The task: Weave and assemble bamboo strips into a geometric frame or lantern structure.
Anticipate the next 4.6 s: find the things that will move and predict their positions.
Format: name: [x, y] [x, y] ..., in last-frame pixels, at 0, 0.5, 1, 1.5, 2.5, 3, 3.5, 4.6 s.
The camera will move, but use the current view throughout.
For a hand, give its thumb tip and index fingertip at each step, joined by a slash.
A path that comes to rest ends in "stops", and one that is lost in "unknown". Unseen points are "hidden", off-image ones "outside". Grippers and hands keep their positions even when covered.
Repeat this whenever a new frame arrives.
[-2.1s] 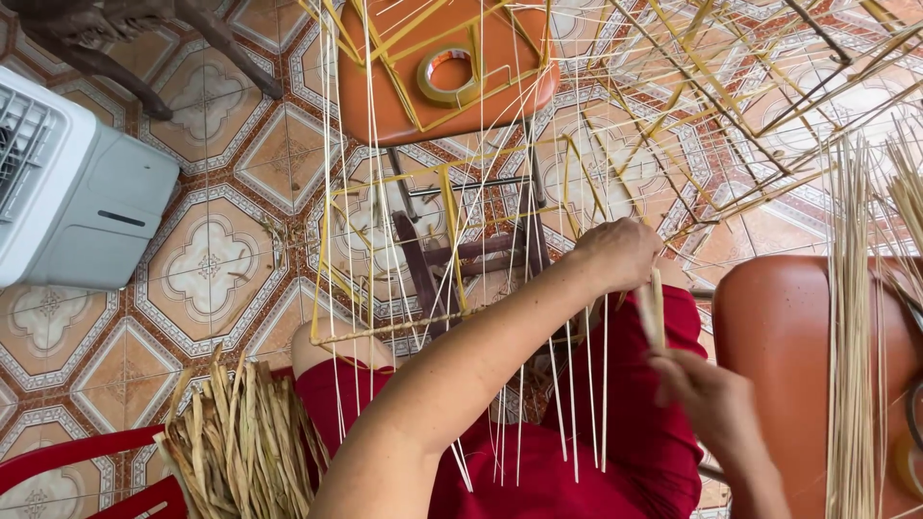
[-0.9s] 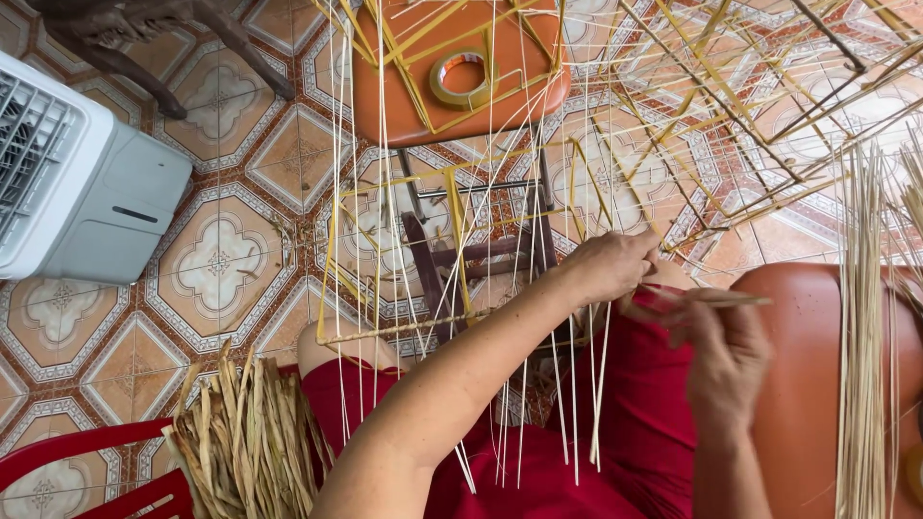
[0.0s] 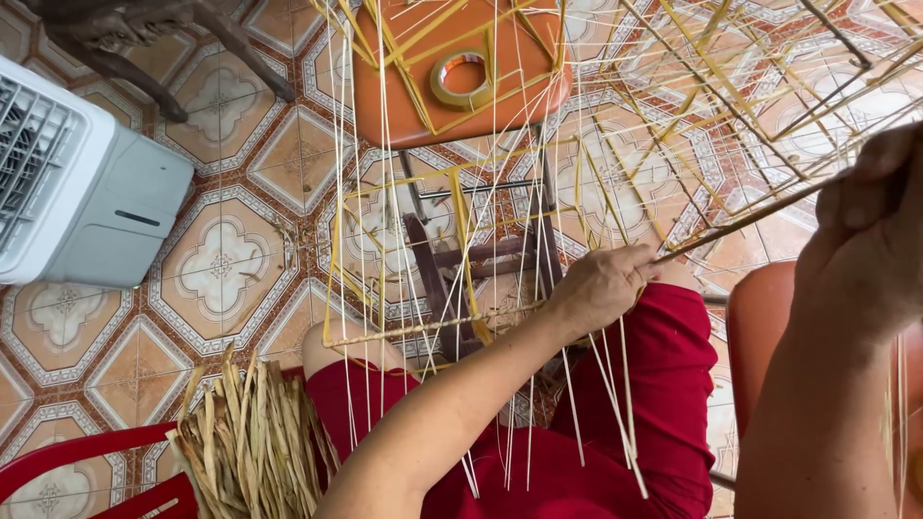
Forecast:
yellow wire frame with bamboo strips: [493, 252] [484, 256] [490, 250] [485, 262] [457, 276] [457, 276] [475, 295] outside
knife with black and red handle: hidden outside [853, 378] [737, 365] hidden hidden outside outside
long dried leaf strip: [750, 216] [658, 205] [697, 167] [751, 123] [791, 236] hidden hidden hidden
left hand: [662, 267]/[649, 277] [642, 252]/[637, 263] [661, 245]/[642, 249] [671, 244]/[659, 244] [731, 360]/[724, 353] [422, 322]/[413, 295] [356, 344]/[345, 322] [328, 288]/[331, 247]
right hand: outside/[888, 199] outside unknown

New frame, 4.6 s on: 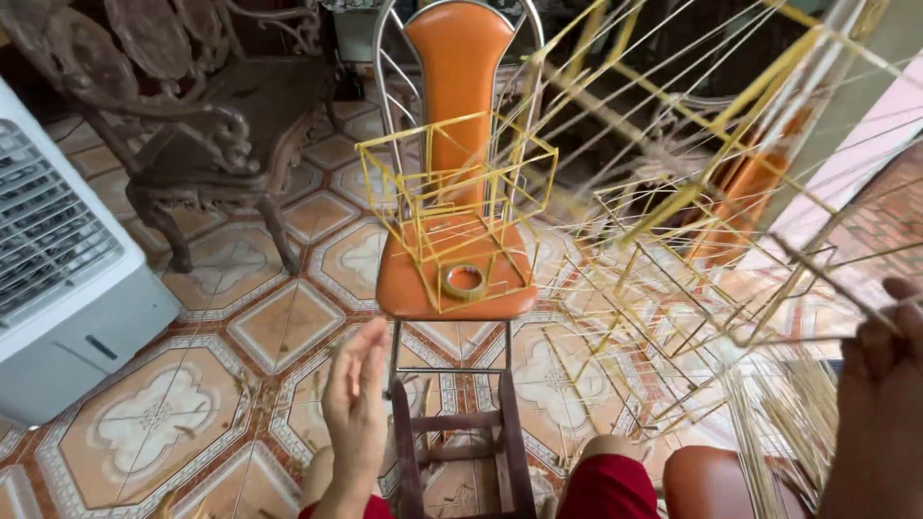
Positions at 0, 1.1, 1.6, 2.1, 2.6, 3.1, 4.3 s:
yellow wire frame with bamboo strips: [721, 166] [718, 199] [706, 257] stops
bundle of thin bamboo sticks: [753, 447] [753, 447] [753, 447] [753, 447] outside outside [639, 453]
left hand: [377, 354]/[382, 327] [485, 446]/[494, 441] [530, 516]/[539, 517] outside outside outside [665, 449]/[684, 443]
right hand: [907, 307]/[893, 291] [721, 262]/[713, 259] outside outside outside outside outside

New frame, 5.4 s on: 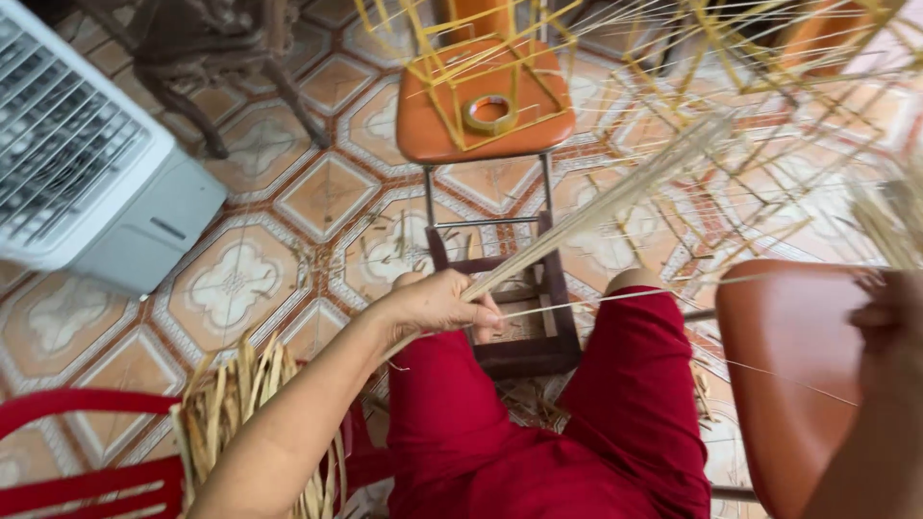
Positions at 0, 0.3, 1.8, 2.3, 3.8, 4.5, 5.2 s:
bundle of thin bamboo sticks: [541, 248] [492, 243] [481, 222] [597, 261] [423, 260] [476, 263] [471, 247]
left hand: [499, 319]/[498, 322] [523, 263]/[527, 266] [479, 251]/[505, 265] [569, 333]/[580, 337] [429, 343]/[451, 356] [453, 356]/[474, 369] [450, 355]/[464, 366]
right hand: [857, 288]/[852, 295] [707, 304]/[688, 295] [473, 361]/[465, 358] [581, 279]/[553, 270] [885, 495]/outside outside unknown

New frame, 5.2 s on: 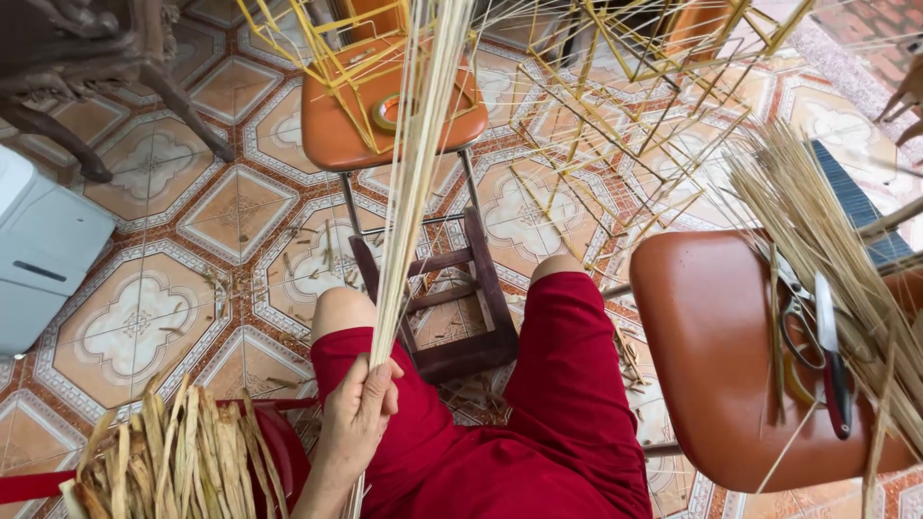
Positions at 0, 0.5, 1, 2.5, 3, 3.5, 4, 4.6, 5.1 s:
bundle of thin bamboo sticks: [401, 252] [439, 251] [453, 311] [478, 353] [485, 354] [484, 360] [541, 337] [732, 292] outside
short dried leaf strip: hidden [648, 232] [467, 374] [460, 346] [482, 390] [463, 393] [477, 388] hidden hidden
left hand: [384, 366]/[401, 376] [407, 373]/[428, 384] [436, 379]/[450, 353] [462, 362]/[476, 373] [471, 384]/[459, 380] [458, 399]/[458, 386] [460, 420]/[446, 388] [533, 382]/[531, 332] [475, 390]/[481, 374]

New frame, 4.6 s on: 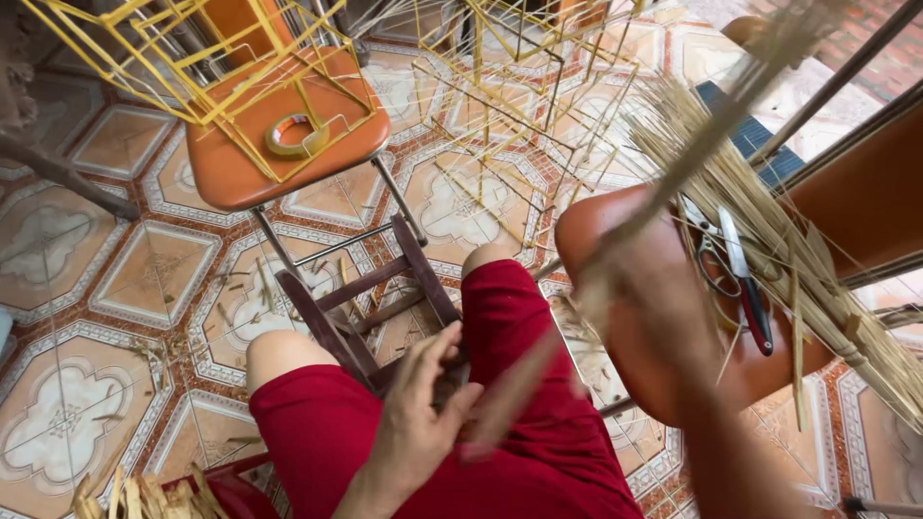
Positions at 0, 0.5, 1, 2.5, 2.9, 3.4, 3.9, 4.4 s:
bundle of thin bamboo sticks: [627, 245] [819, 162] [798, 265] [798, 265] [789, 248] [763, 202] [646, 287] [666, 302]
knife with black and red handle: [744, 278] [744, 278] [695, 255] [708, 279] stops
metal scissors: [712, 245] [712, 245] [674, 246] [691, 251] stops
short dried leaf strip: hidden hidden [846, 355] hidden hidden hidden [644, 424] [674, 422]
left hand: [473, 382]/[458, 333] [433, 398]/[435, 379] [496, 377]/[503, 358] [656, 395]/[617, 371] [695, 414]/[701, 437] [623, 302]/[625, 297] [647, 324]/[624, 346] [676, 336]/[636, 339]
right hand: [617, 251]/[594, 260] [847, 208]/[888, 194] [678, 274]/[708, 254] unknown

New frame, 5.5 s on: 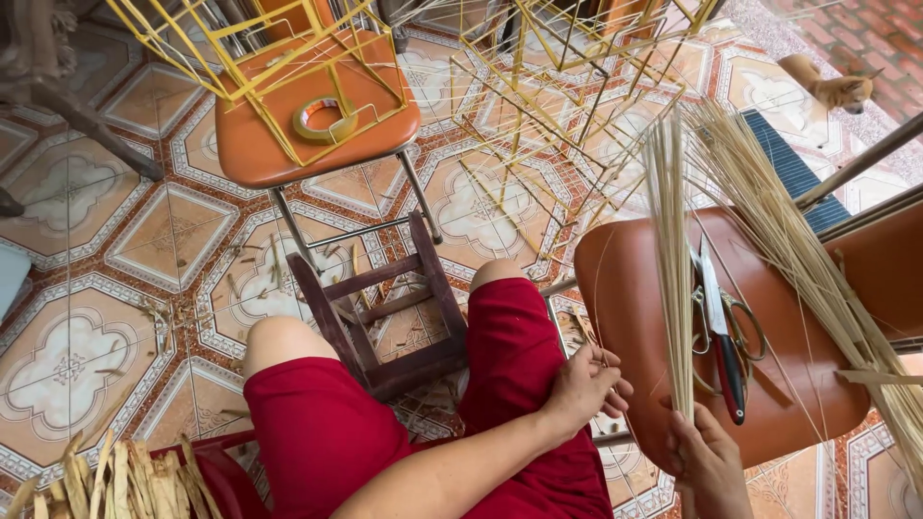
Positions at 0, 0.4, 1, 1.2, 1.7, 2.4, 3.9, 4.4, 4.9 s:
bundle of thin bamboo sticks: [678, 332] [659, 343] [656, 351] [656, 351] [647, 350] [636, 340] hidden hidden [693, 308]
long dried leaf strip: hidden hidden hidden hidden hidden [631, 291] [637, 326] [300, 233] [286, 268]
left hand: [615, 368]/[616, 363] [606, 407]/[613, 404] [636, 456]/[640, 450] [618, 423]/[626, 418] [638, 360]/[636, 358] [631, 297]/[643, 315] [610, 277]/[624, 286] [344, 266]/[358, 259] [347, 299]/[357, 294]
right hand: [675, 417]/[663, 404] [680, 425]/[689, 420] [687, 392]/[680, 383] [749, 386]/[773, 371] [669, 422]/[679, 410] [668, 451]/[663, 487] unknown

